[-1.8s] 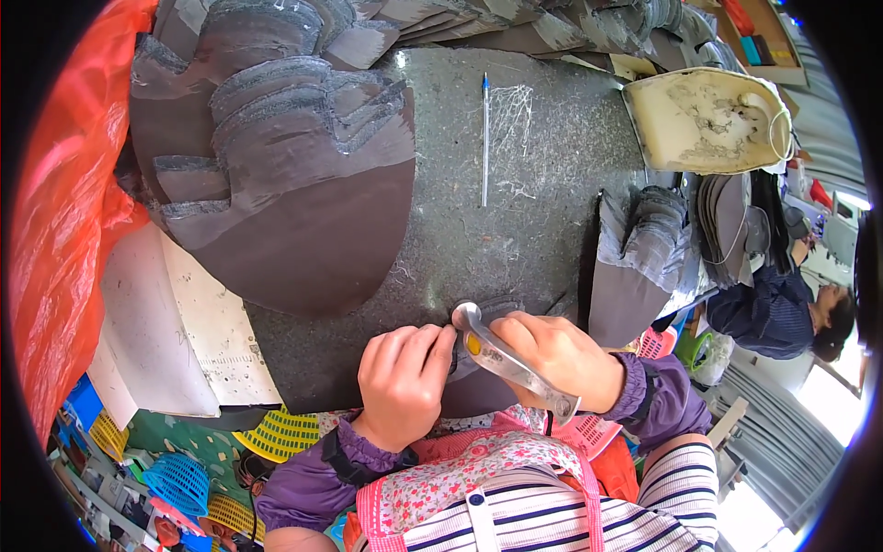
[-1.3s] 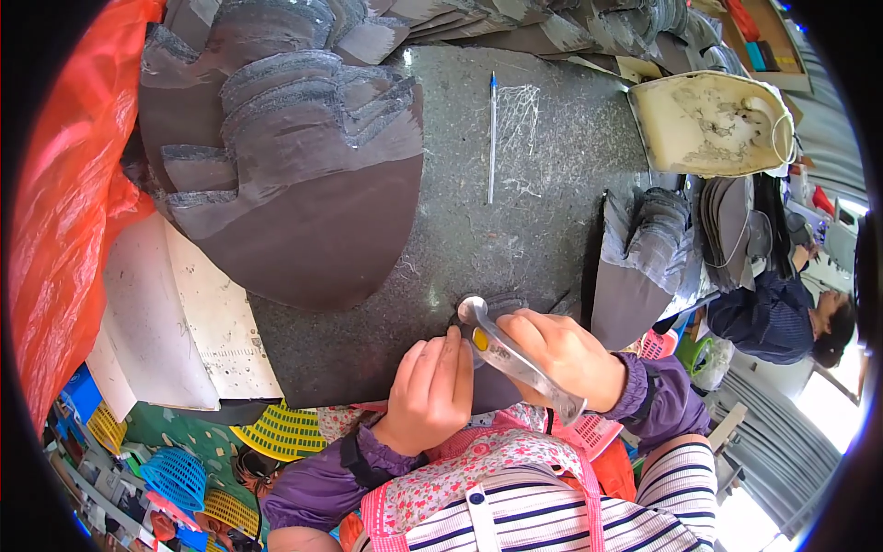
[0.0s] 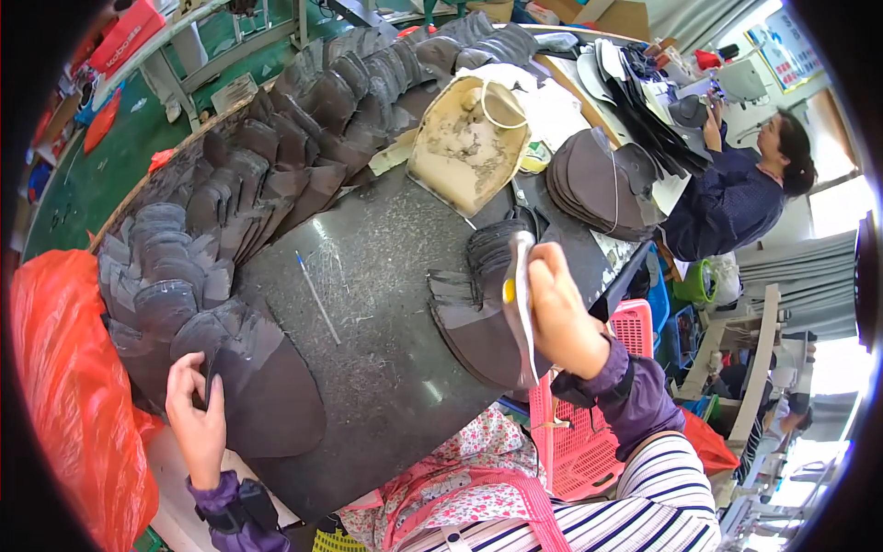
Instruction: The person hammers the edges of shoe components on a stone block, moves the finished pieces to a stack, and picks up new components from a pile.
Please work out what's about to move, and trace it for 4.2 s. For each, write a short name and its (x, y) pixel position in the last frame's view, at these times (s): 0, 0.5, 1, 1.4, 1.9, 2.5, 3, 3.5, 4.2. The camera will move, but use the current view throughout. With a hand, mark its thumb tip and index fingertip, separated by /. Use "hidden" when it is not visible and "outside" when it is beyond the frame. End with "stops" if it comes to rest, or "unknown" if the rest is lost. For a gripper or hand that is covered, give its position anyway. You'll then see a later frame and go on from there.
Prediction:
claw hammer with wooden handle: (520, 304) (510, 363) (465, 423) (468, 416) (466, 413) (462, 417) (462, 418) (455, 423) (442, 435)
dark brown shoe upper piece: (255, 379) (429, 437) (433, 442) (423, 447) (426, 447) (433, 449) (438, 446) stops
left hand: (211, 383)/(198, 379) (381, 432)/(381, 416) (406, 406)/(408, 389) (395, 411)/(403, 396) (402, 418)/(403, 397) (399, 429)/(396, 406) (395, 434)/(392, 412) (393, 444)/(390, 423) (397, 445)/(392, 433)
right hand: (511, 297)/(525, 278) (484, 369)/(492, 347) (457, 432)/(447, 410) (454, 427)/(442, 411) (450, 425)/(436, 412) (462, 429)/(435, 406) (471, 433)/(444, 407) (465, 434)/(431, 408) (453, 441)/(429, 420)

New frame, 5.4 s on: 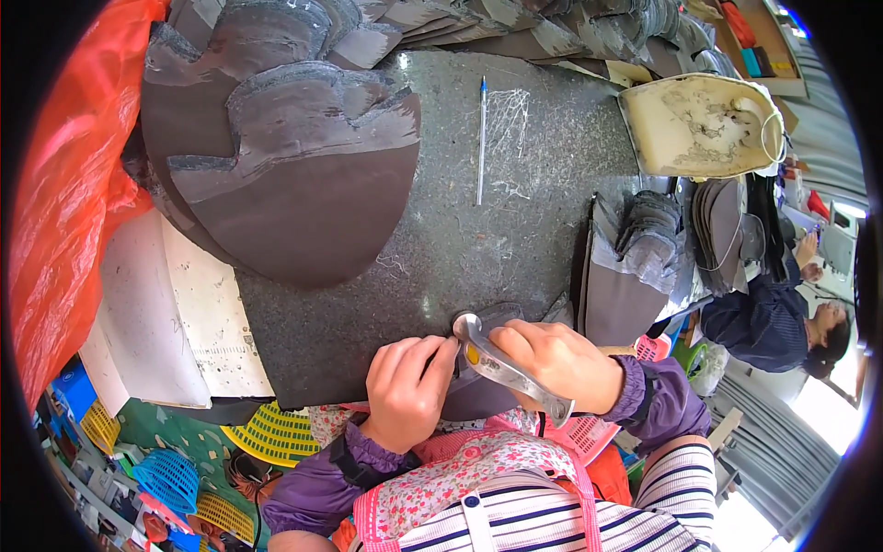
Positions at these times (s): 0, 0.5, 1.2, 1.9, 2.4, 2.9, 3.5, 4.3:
claw hammer with wooden handle: (506, 370) (509, 368) (505, 368) (475, 334) (650, 231) (539, 270) (527, 326) (557, 364)
dark brown shoe upper piece: (480, 377) (485, 376) (485, 375) (489, 388) (619, 282) (643, 265) stops
dark brown shoe upper piece: (301, 177) (301, 177) (301, 177) (309, 166) (302, 182) (385, 202) (469, 361) (499, 360)
left hand: (446, 362)/(450, 344) (452, 378)/(455, 360) (447, 379)/(446, 355) (264, 132)/(230, 101) (256, 120)/(242, 110) (257, 184)/(269, 150) (492, 339)/(486, 327) (510, 305)/(524, 291)
right hand: (513, 380)/(500, 347) (512, 379)/(500, 346) (510, 372)/(505, 353) (485, 336)/(490, 325) (655, 236)/(669, 233) (546, 266)/(557, 253) (524, 333)/(534, 307) (540, 364)/(558, 350)

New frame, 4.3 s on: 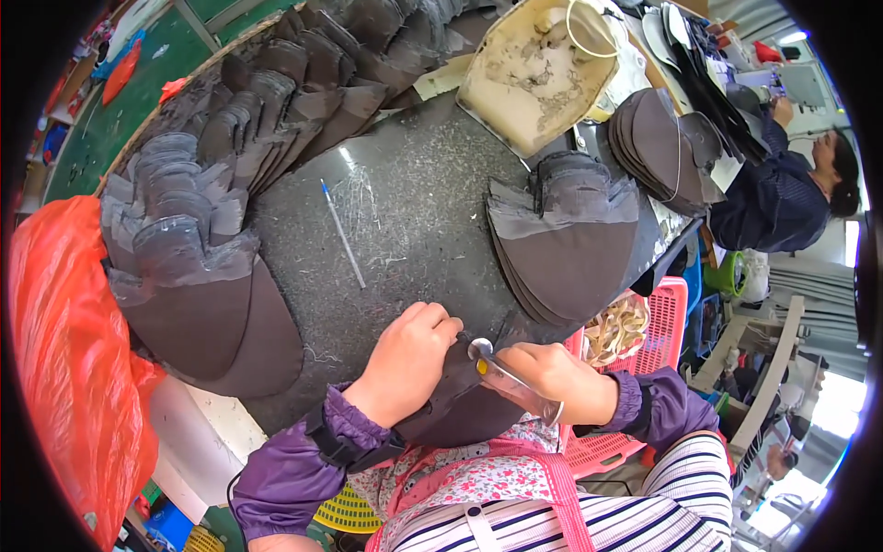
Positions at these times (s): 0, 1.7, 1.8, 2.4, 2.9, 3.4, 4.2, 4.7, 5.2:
claw hammer with wooden handle: (510, 382) (510, 367) (507, 369) (503, 373) (494, 379) (486, 385) (481, 388) stops
left hand: (450, 345)/(457, 328) (439, 368)/(442, 352) (438, 369)/(443, 354) (433, 376)/(435, 359) (426, 389)/(428, 366) (426, 389)/(422, 372) (420, 392)/(410, 377) (426, 404)/(420, 383) (440, 414)/(433, 391)
right hand: (494, 388)/(507, 370) (495, 379)/(473, 360) (494, 380)/(471, 361) (499, 381)/(469, 362) (497, 392)/(476, 359) (489, 395)/(468, 366) unknown

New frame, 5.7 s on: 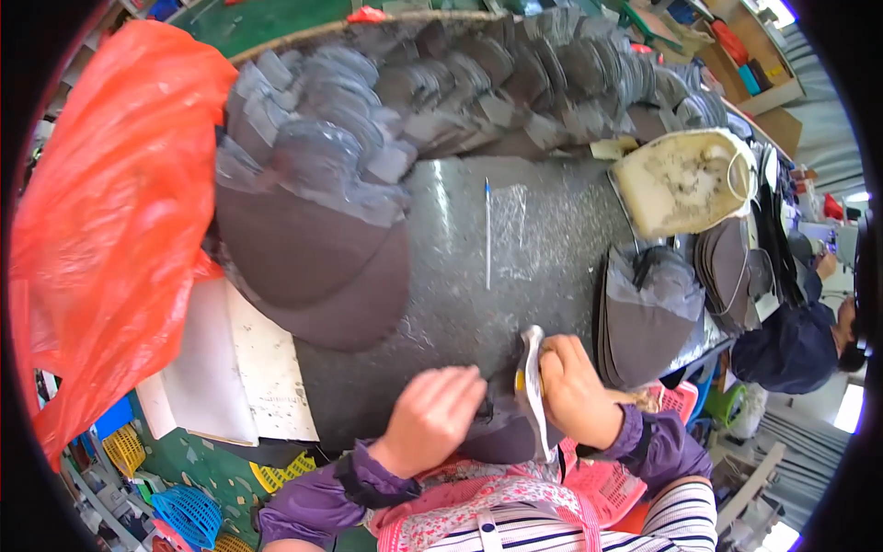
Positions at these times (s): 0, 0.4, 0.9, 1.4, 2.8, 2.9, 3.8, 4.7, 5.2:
claw hammer with wooden handle: (533, 389) (583, 368) (741, 384) (760, 488) (575, 416) (577, 412) (584, 397) (567, 402) (563, 404)
dark brown shoe upper piece: (504, 425) (622, 354) (641, 328) stops
dark brown shoe upper piece: (304, 228) (308, 214) (310, 265) (463, 416) (525, 415) (526, 414) (520, 410) stops
left hand: (457, 392)/(468, 372) (293, 156)/(278, 109) (265, 268)/(251, 245) (446, 407)/(441, 388) (526, 362)/(541, 347) (523, 362)/(537, 352) (519, 371)/(527, 359) (511, 383)/(522, 369) (505, 385)/(515, 372)
right hand: (531, 379)/(541, 366) (580, 363)/(594, 343) (690, 409)/(696, 381) (744, 543)/(749, 510) (559, 417)/(570, 396) (561, 412)/(573, 393) (563, 402)/(563, 380) (564, 411)/(548, 382) (558, 416)/(557, 385)

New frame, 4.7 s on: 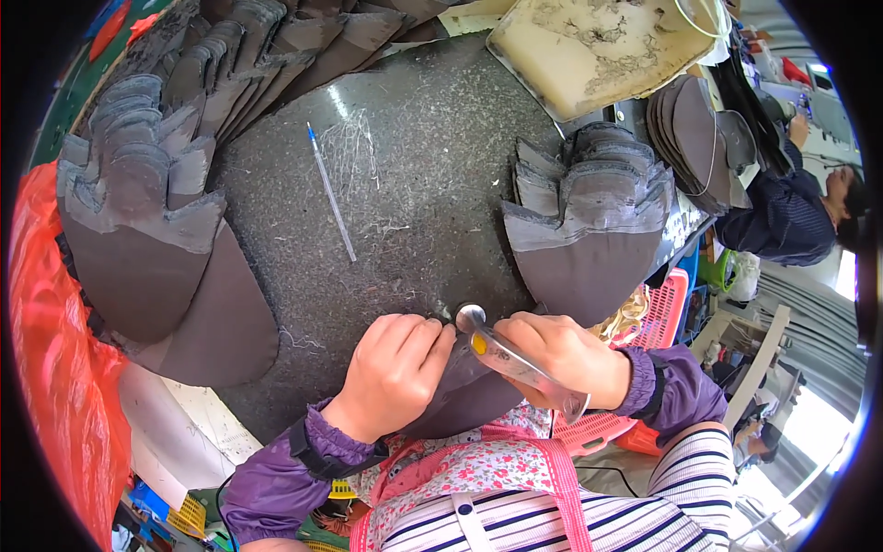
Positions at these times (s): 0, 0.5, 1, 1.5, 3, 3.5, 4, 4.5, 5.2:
claw hammer with wooden handle: (516, 362) (510, 366) (501, 370) (492, 376) (486, 380) (482, 386) (476, 355) (650, 212) (598, 312)
dark brown shoe upper piece: (462, 388) (464, 389) (463, 389) (464, 387) (469, 387) (477, 384) (455, 390) (590, 245) (586, 248)
bunch of dark brown shoe uppers: hidden hidden hidden hidden hidden hidden hidden (154, 193) (180, 215)
left hand: (441, 353)/(446, 336) (434, 358)/(439, 344) (428, 368)/(429, 352) (424, 374)/(422, 359) (429, 391)/(424, 375) (440, 399)/(434, 373) (270, 309)/(250, 266) (161, 165)/(136, 135) (179, 180)/(143, 174)
right hand: (518, 369)/(481, 347) (509, 379)/(493, 348) (505, 384)/(489, 353) (497, 387)/(481, 357) (487, 385)/(468, 362) (489, 387)/(471, 364) (483, 348)/(481, 327) (646, 198)/(664, 182) (585, 294)/(606, 280)

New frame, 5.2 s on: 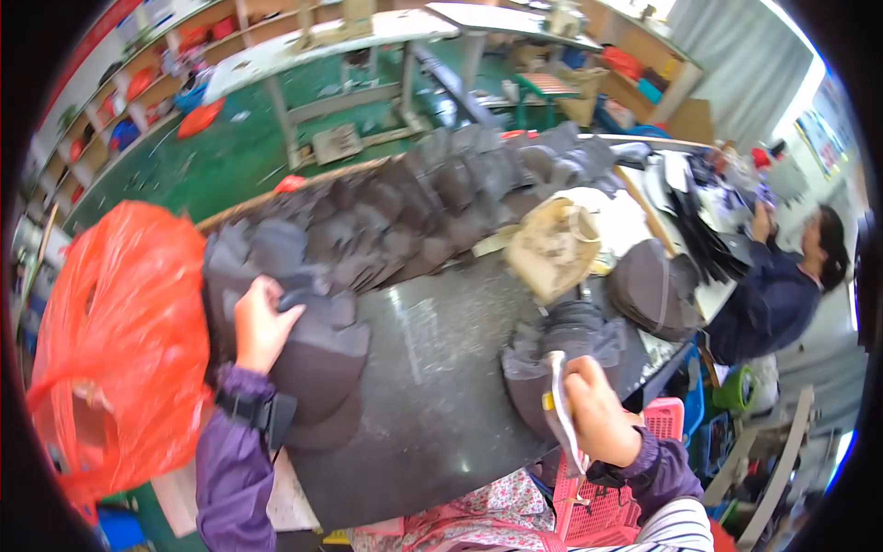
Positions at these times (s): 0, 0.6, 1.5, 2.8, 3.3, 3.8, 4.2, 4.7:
claw hammer with wooden handle: (563, 411) (556, 428) (517, 472) (514, 470) (506, 470) (500, 472) (493, 475) (489, 478)
dark brown shoe upper piece: (306, 345) (355, 398) (473, 483) (472, 482) (469, 484) stops
left hand: (300, 309)/(278, 293) (320, 383)/(325, 365) (461, 455)/(471, 442) (454, 467)/(461, 447) (451, 466)/(455, 449) (448, 472)/(451, 455) (444, 479)/(446, 461) (438, 483)/(440, 465)
right hand: (554, 402)/(565, 390) (546, 426)/(551, 407) (500, 478)/(509, 463) (515, 482)/(489, 461) (510, 483)/(492, 453) (504, 482)/(490, 455) (499, 483)/(485, 459) (500, 491)/(476, 460)

